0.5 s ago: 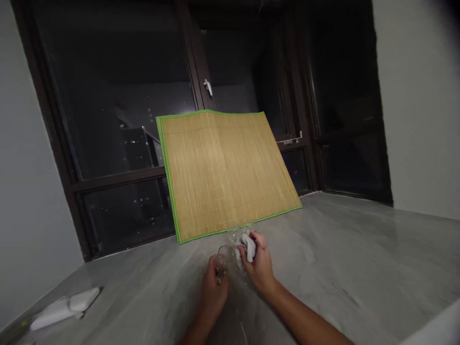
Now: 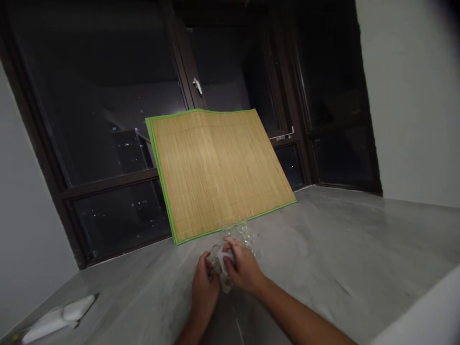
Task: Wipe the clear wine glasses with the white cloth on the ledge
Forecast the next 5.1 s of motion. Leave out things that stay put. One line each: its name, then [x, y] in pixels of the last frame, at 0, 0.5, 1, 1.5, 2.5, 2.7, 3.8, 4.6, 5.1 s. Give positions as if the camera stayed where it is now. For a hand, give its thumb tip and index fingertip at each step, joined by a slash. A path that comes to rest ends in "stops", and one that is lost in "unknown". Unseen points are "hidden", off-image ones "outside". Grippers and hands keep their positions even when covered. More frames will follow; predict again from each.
white cloth: [225, 265] [231, 253] [227, 252] [226, 254] [230, 257] [246, 229] [272, 223] [274, 228] [273, 228]
clear wine glass: [215, 261] [218, 264] [215, 260] [214, 260] [219, 262] [227, 263] [236, 256] stops
left hand: [215, 268]/[210, 253] [209, 271]/[211, 251] [205, 273]/[211, 251] [204, 270]/[209, 250] [221, 270]/[221, 261] [232, 270]/[228, 266] [254, 281]/[248, 255] [255, 276]/[244, 253] [253, 275]/[241, 253]
right hand: [227, 259]/[223, 239] [229, 254]/[228, 238] [228, 259]/[225, 236] [225, 261]/[225, 237] [224, 258]/[219, 239] [249, 231]/[251, 216] [274, 224]/[279, 217] [277, 228]/[279, 222] [276, 228]/[279, 223]

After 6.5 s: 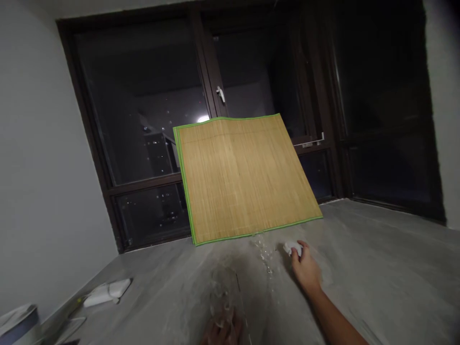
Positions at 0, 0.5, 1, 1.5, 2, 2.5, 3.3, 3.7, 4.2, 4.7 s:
clear wine glass: [224, 309] [197, 277] [187, 283] [184, 289] [180, 293] stops
clear wine glass: [264, 251] [264, 251] [264, 251] [264, 251] [264, 251] [264, 251] [257, 257] [219, 268] [209, 269] [206, 267]
left hand: [236, 341]/[241, 319] [209, 295]/[211, 274] [199, 308]/[203, 284] [191, 314]/[197, 289] [180, 317]/[187, 298] [243, 331]/[243, 308] [267, 275]/[265, 260] [226, 289]/[227, 269] [216, 286]/[219, 266] [213, 285]/[218, 268]

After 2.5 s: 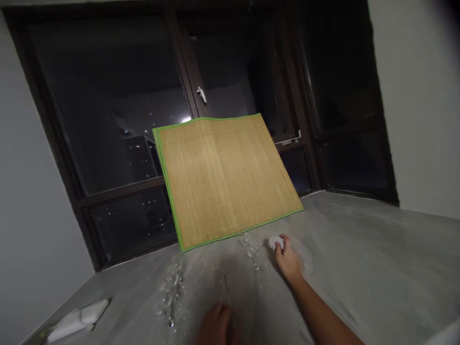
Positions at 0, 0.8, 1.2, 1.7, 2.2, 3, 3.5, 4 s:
clear wine glass: [252, 250] [244, 256] [207, 273] [197, 275] [193, 274] [190, 274] [190, 272] hidden
left hand: [233, 335]/[233, 310] [255, 273]/[252, 259] [215, 294]/[216, 272] [205, 293]/[207, 271] [201, 292]/[206, 273] [200, 295]/[199, 277] [200, 294]/[200, 277] unknown

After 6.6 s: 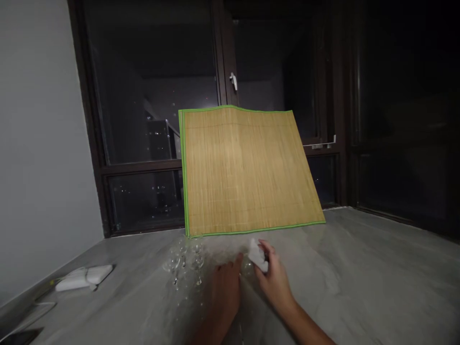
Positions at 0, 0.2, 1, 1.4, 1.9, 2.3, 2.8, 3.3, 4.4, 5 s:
white cloth: [257, 255] [263, 252] [249, 273] [249, 277] [255, 269] [255, 270] [258, 260] [261, 252] [255, 261] [257, 275]
clear wine glass: [244, 266] [251, 261] [243, 269] [249, 273] [252, 262] [254, 262] [254, 259] [246, 259] [245, 260] [252, 266]
left hand: [232, 274]/[240, 254] [233, 273]/[242, 253] [223, 273]/[230, 257] [227, 274]/[235, 258] [227, 268]/[234, 254] [240, 271]/[236, 250] [243, 269]/[238, 251] [239, 272]/[238, 254] [234, 263]/[234, 254] [237, 266]/[240, 257]
right hand: [257, 263]/[258, 242] [263, 259]/[263, 238] [254, 277]/[244, 250] [255, 285]/[240, 253] [257, 255]/[253, 241] [253, 257]/[257, 247] [256, 269]/[252, 247] [259, 259]/[261, 238] [252, 260]/[258, 236] [252, 275]/[247, 243]

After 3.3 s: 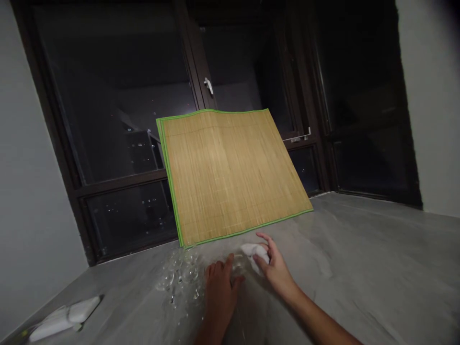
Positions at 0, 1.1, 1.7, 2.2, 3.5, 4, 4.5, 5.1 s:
white cloth: [255, 252] [250, 262] [254, 276] [256, 266] [264, 259] [269, 263] [264, 273] [250, 272]
clear wine glass: [239, 263] [237, 264] [244, 269] [235, 264] [266, 243] [256, 242] stops
clear wine glass: hidden hidden hidden hidden [182, 269] hidden hidden [227, 270]
left hand: [237, 277]/[234, 257] [231, 268]/[231, 259] [234, 270]/[237, 260] [227, 264]/[228, 256] [197, 266]/[169, 271] unknown
right hand: [254, 259]/[254, 238] [247, 262]/[251, 236] [249, 278]/[241, 245] [252, 258]/[250, 241] [267, 254]/[270, 240] [270, 256]/[273, 247] [264, 266]/[263, 257] [252, 275]/[248, 247]

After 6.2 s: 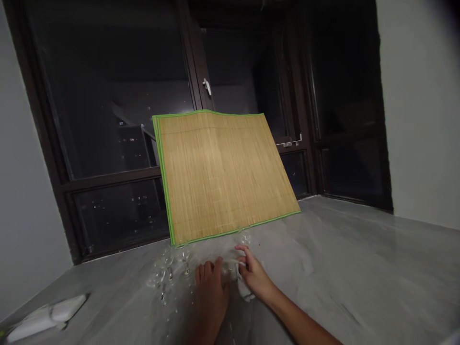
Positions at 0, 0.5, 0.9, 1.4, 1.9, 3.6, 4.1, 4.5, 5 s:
white cloth: [243, 281] [235, 273] [234, 275] [244, 261] [237, 274] [258, 253] [248, 255] [244, 272] [246, 268]
clear wine glass: [229, 268] [226, 270] [228, 273] [227, 262] [219, 259] [248, 253] [248, 246] stops
clear wine glass: hidden hidden hidden hidden hidden [161, 276] [171, 270] [179, 265] [190, 259]
left hand: [220, 279]/[220, 260] [216, 278]/[217, 258] [218, 282]/[220, 260] [227, 271]/[218, 259] [227, 264]/[220, 259] unknown
right hand: [237, 263]/[235, 248] [236, 275]/[231, 251] [234, 287]/[227, 248] [242, 254]/[240, 236] [231, 281]/[230, 250] [257, 257]/[258, 244] [251, 264]/[244, 242] [253, 281]/[242, 260] [255, 279]/[246, 257]

